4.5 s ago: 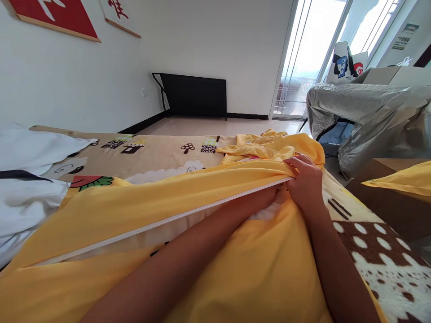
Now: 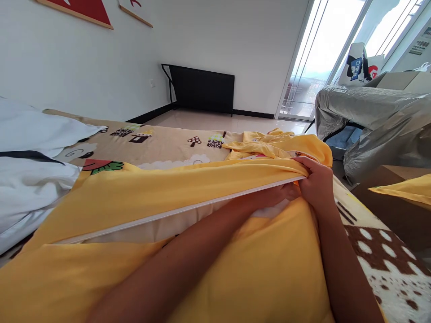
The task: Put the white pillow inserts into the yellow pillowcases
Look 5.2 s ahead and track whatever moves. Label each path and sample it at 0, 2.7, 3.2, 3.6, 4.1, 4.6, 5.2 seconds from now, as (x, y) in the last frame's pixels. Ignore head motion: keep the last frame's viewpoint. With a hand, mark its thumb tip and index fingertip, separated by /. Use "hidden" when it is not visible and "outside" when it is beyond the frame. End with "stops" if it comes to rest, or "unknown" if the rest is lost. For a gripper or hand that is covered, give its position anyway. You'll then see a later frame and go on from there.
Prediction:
yellow zippered pillowcase: (189, 197) (189, 196) (189, 196) (189, 202) (186, 206) stops
white pillow insert: (162, 228) hidden hidden hidden (148, 243) stops
right hand: (299, 177)/(288, 161) (292, 181)/(282, 174) (293, 184)/(284, 187) (286, 191)/(280, 179) (285, 178)/(283, 172) (296, 168)/(296, 164) (299, 183)/(307, 185)

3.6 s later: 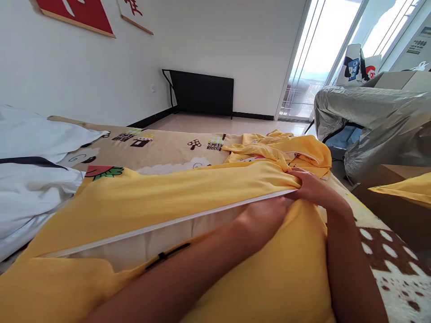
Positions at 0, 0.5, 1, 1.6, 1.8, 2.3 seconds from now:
right hand: (285, 192)/(279, 180) (284, 179)/(281, 174) (295, 169)/(294, 165) (298, 184)/(306, 186) (305, 197)/(309, 197) (299, 166)/(293, 172)

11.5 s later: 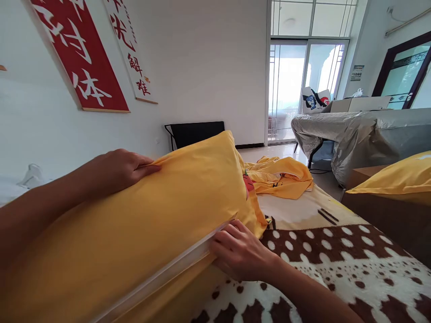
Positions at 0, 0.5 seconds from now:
yellow zippered pillowcase: (152, 229) (133, 250)
left hand: (157, 162)/(150, 173) (176, 176)/(177, 169)
right hand: (216, 258)/(215, 253) (231, 236)/(227, 237)

